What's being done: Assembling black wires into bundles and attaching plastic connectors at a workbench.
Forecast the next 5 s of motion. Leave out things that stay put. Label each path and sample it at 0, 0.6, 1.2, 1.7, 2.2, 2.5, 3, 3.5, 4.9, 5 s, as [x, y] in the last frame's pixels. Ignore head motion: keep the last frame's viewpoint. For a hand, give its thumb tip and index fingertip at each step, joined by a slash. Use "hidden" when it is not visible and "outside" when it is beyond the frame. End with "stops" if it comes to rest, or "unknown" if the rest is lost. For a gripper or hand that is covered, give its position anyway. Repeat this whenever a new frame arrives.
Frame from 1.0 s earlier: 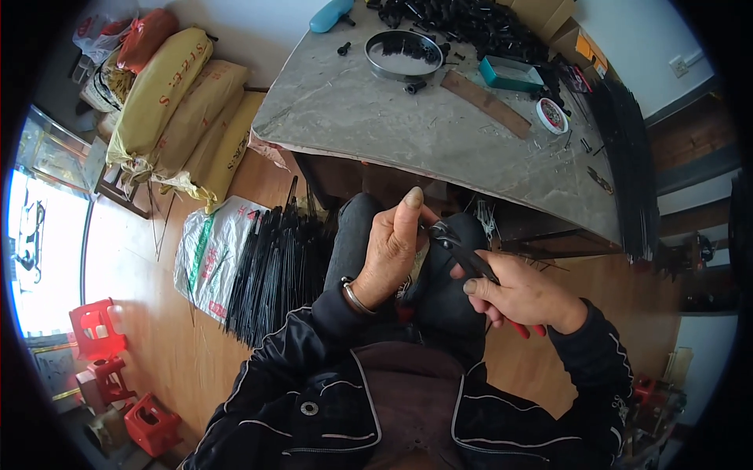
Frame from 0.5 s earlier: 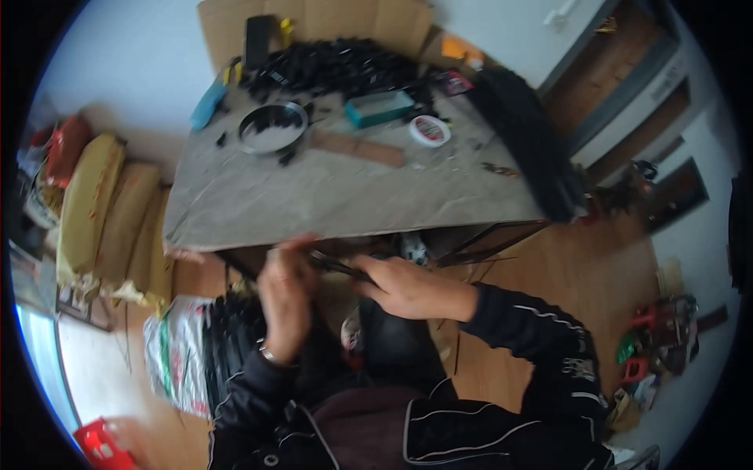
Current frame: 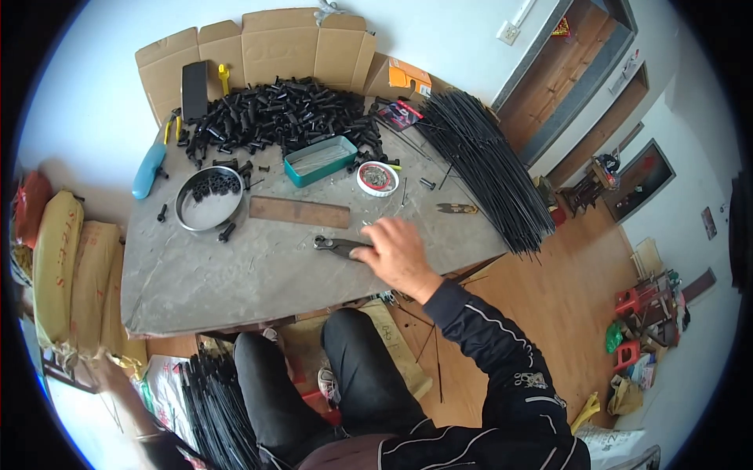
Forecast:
bundle of loose black wire ribs: hidden hidden [481, 146] [485, 106] [367, 140] [299, 156] [288, 128] [320, 150] [285, 188] [295, 176]
left hand: [97, 374]/[95, 364] [211, 373]/[196, 369] [214, 367]/[199, 359] [250, 373]/[245, 363] [460, 292]/[467, 270] [351, 159]/[357, 174] [306, 102]/[318, 128] [319, 107]/[320, 123] [281, 106]/[297, 117] [290, 101]/[309, 119]
right hand: [362, 244]/[376, 227] [490, 167]/[503, 163] [487, 156]/[492, 166] [527, 131]/[529, 130] [478, 194]/[491, 189] [372, 267]/[376, 249] [282, 239]/[283, 241] [338, 214]/[322, 217] [536, 162]/[518, 159] [529, 158]/[509, 155]

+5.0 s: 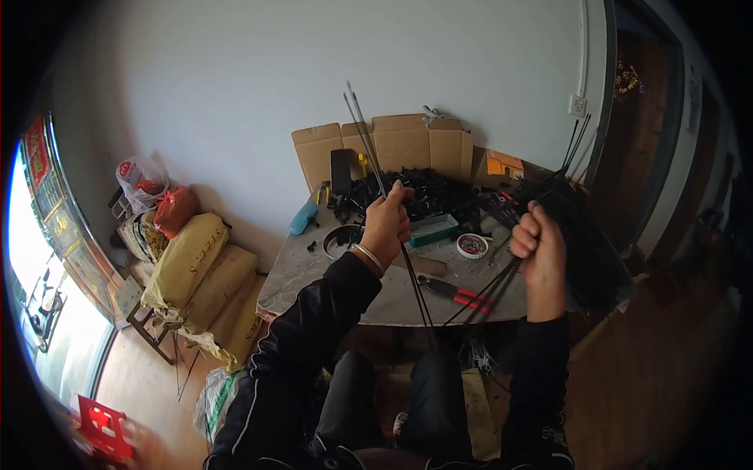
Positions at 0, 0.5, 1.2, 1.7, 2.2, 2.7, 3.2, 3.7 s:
bundle of loose black wire ribs: [394, 223] [444, 235] [452, 235] [447, 241] [459, 241] [464, 239] [454, 243] [474, 236]
left hand: [394, 185]/[406, 196] [449, 205]/[455, 216] [455, 211]/[452, 226] [446, 201]/[448, 207] [457, 213]/[465, 218] [461, 214]/[464, 219] [446, 208]/[453, 214] [475, 212]/[487, 225]
right hand: [535, 205]/[522, 206] [458, 246]/[438, 258] [461, 261]/[456, 268] [478, 261]/[471, 270] [470, 237]/[470, 245] [468, 240]/[468, 245] [496, 229]/[495, 234] [477, 230]/[474, 243]

